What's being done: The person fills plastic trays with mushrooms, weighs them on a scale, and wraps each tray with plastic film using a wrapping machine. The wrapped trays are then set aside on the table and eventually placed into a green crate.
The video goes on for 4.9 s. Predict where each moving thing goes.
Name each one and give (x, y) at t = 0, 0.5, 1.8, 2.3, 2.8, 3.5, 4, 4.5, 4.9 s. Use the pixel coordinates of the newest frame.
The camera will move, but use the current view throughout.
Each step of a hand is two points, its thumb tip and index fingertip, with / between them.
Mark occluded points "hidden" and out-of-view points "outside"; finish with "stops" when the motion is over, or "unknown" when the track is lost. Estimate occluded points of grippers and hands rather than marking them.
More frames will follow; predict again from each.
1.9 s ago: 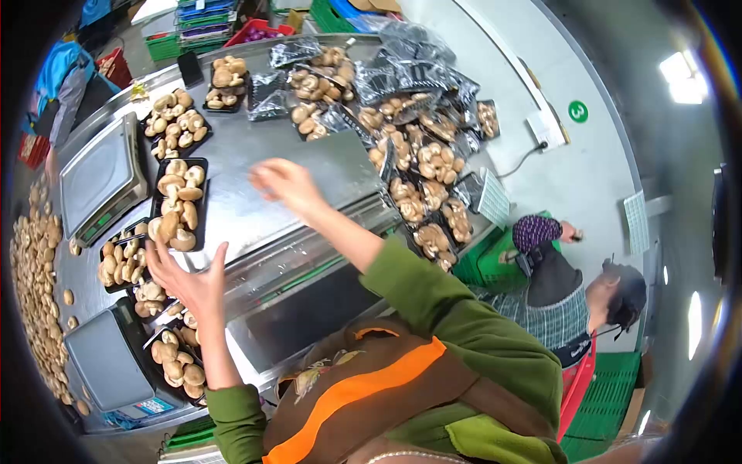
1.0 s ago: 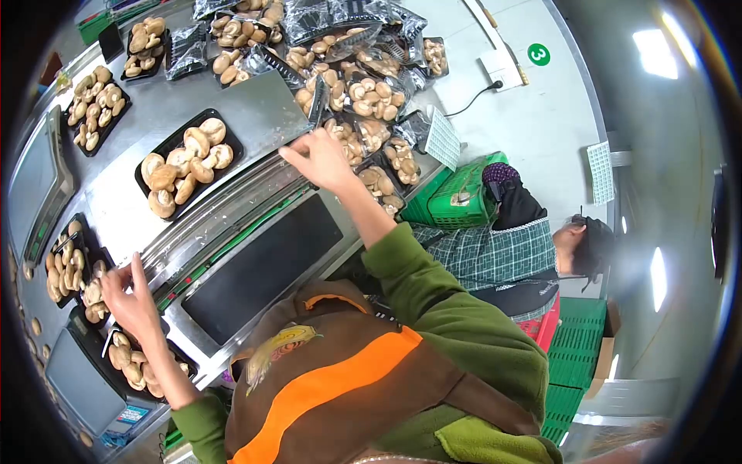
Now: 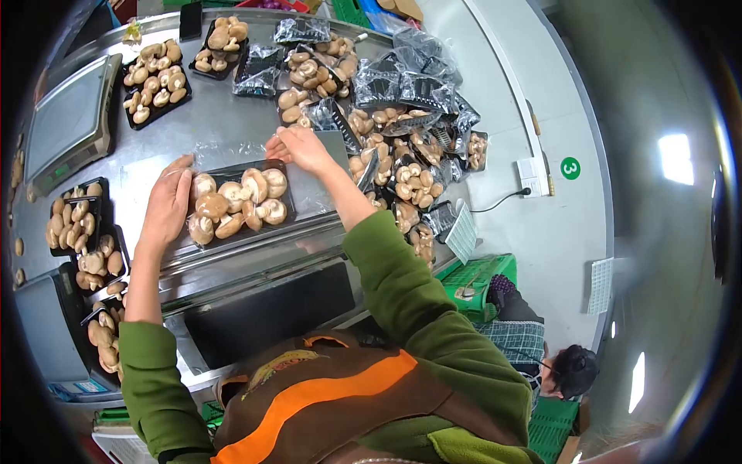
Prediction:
black tray of mushrooms: (239, 203) (242, 199) (299, 390) (306, 346) (406, 155) stops
black tray of mushrooms: (158, 93) (158, 93) (158, 93) (158, 93) (158, 93) (166, 89) (240, 189) (237, 200) (237, 200)
clear plastic wrapping film: (235, 162) (243, 195) (237, 271) (237, 271) (237, 271) (237, 271) (237, 271) (250, 254) (230, 148)
left hand: (188, 169)/(189, 167) (176, 200)/(185, 221) (284, 355)/(290, 351) (315, 357)/(329, 369) (113, 135)/(118, 134) (131, 117)/(128, 109) (188, 215)/(181, 203) (186, 270)/(182, 286) (112, 155)/(142, 140)
right hand: (279, 129)/(268, 146) (308, 172)/(299, 184) (318, 397)/(308, 399) (363, 334)/(354, 329) (301, 119)/(290, 120) (202, 90)/(204, 91) (293, 200)/(298, 193) (318, 228)/(321, 239) (352, 105)/(330, 107)

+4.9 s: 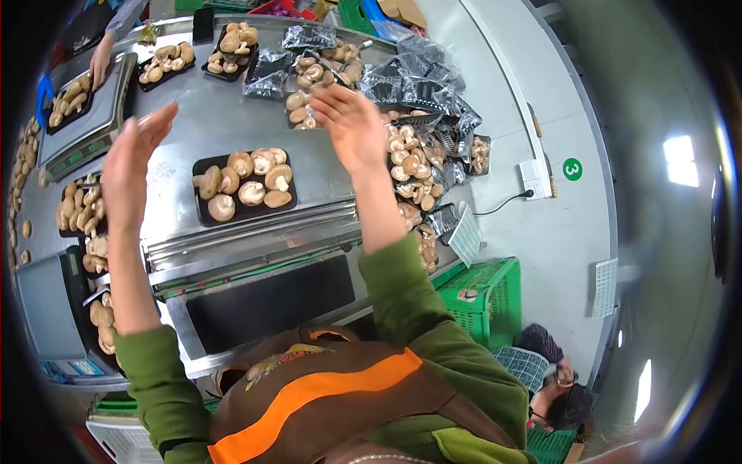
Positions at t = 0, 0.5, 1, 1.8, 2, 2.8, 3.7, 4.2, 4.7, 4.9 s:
black tray of mushrooms: (245, 184) (243, 189) (256, 233) (302, 302) (311, 357) (346, 288) (405, 153) stops
black tray of mushrooms: (70, 101) (70, 101) (70, 101) (70, 101) (70, 101) (70, 101) (177, 179) (249, 182) stops
clear plastic wrapping film: (241, 133) (244, 181) (255, 228) (282, 232) (282, 232) (282, 232) (282, 232) (282, 232) (259, 250) (259, 214)
left hand: (136, 127)/(164, 118) (195, 176)/(196, 176) (180, 226)/(191, 251) (271, 282)/(269, 282) (278, 317)/(297, 313) (341, 344)/(344, 346) (195, 191)/(145, 156) (216, 217)/(192, 169) (193, 256)/(188, 277) (140, 210)/(148, 229)
right hand: (352, 97)/(332, 98) (290, 139)/(287, 160) (328, 211)/(319, 225) (351, 303)/(341, 303) (343, 366)/(327, 370) (402, 302)/(394, 294) (148, 162)/(156, 146) (314, 155)/(321, 147) (329, 227)/(332, 239) (370, 161)/(371, 178)

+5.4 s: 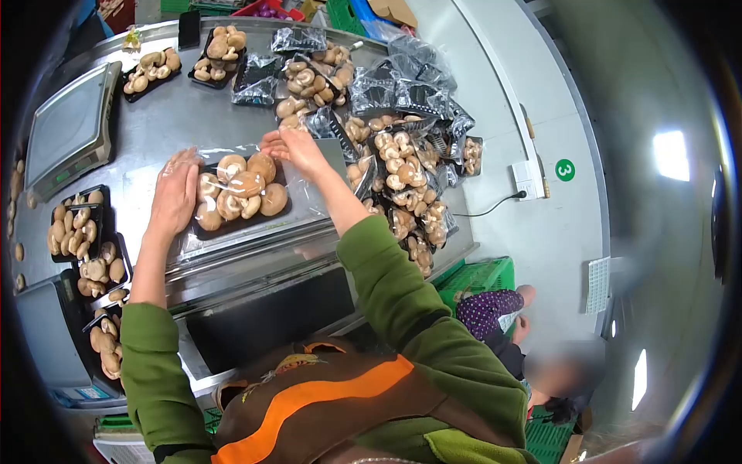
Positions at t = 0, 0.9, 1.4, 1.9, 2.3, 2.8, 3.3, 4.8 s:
black tray of mushrooms: (239, 191) (252, 226) (276, 319) (287, 320) (296, 413) (299, 388) (440, 209) (434, 221)
black tray of mushrooms: (226, 44) (226, 44) (226, 44) (226, 44) (226, 44) (226, 44) (226, 44) (240, 129)
clear plastic wrapping film: (238, 176) (252, 222) (266, 258) stops
left hand: (195, 168)/(195, 161) (185, 227)/(188, 237) (225, 317)/(228, 335) (269, 307)/(261, 314) (318, 398)/(322, 387) (325, 409)/(340, 402) (312, 319)/(323, 306) (182, 172)/(173, 156)
right hand: (283, 125)/(266, 138) (328, 205)/(319, 221) (351, 313)/(345, 327) (341, 317)/(335, 320) (333, 417)/(319, 410) (376, 403)/(370, 371) (429, 236)/(406, 226) (278, 122)/(267, 115)

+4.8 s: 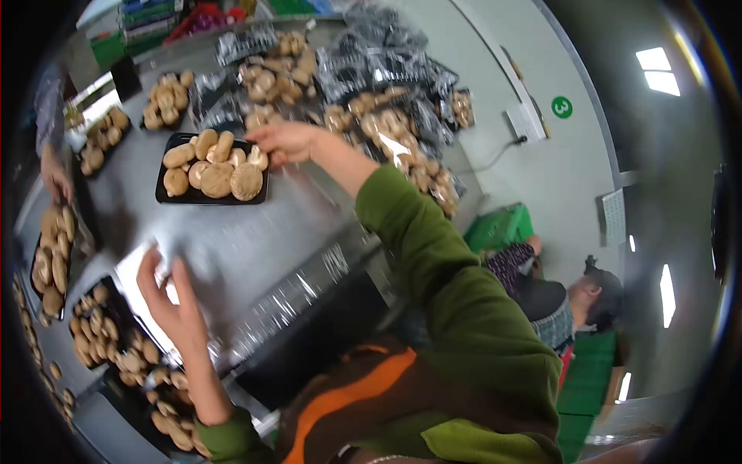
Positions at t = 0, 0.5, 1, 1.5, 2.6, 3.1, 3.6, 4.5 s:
black tray of mushrooms: (213, 168) (244, 257) (244, 259) (244, 259) (299, 341) (328, 343) (360, 413) (439, 150)
clear plastic wrapping film: (288, 302) (288, 302) (275, 306) (224, 211) (298, 334) (291, 299) stops
left hand: (173, 263)/(155, 247) (212, 306)/(189, 292) (223, 351)/(218, 362) (177, 242)/(174, 222) (244, 368)/(258, 382) (288, 359)/(283, 369) (367, 404)/(371, 397) (310, 384)/(305, 376)
right hand: (252, 149)/(237, 144) (255, 210)/(239, 197) (327, 266)/(338, 266) (274, 150)/(257, 163) (359, 303)/(355, 320) (395, 317)/(393, 321) (406, 411)/(395, 416) (403, 219)/(380, 217)

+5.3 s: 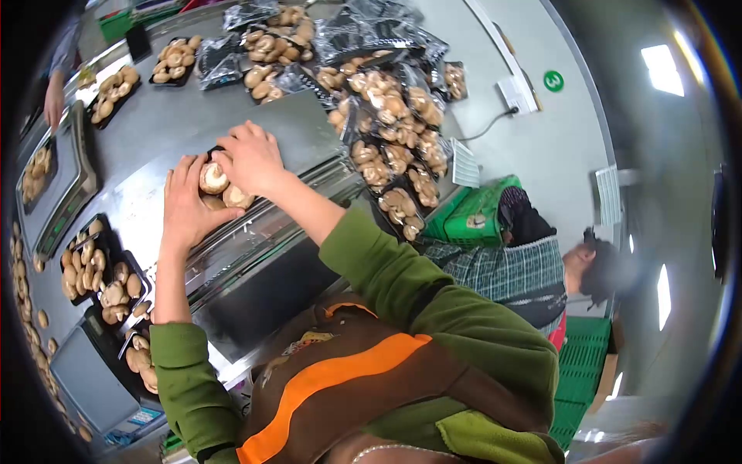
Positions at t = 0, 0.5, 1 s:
black tray of mushrooms: (223, 181) (245, 176) (245, 176)
left hand: (231, 212)/(198, 154) (195, 273)/(178, 282) (169, 265)/(173, 283)
right hand: (211, 157)/(215, 140) (320, 193)/(335, 189) (327, 168)/(338, 183)

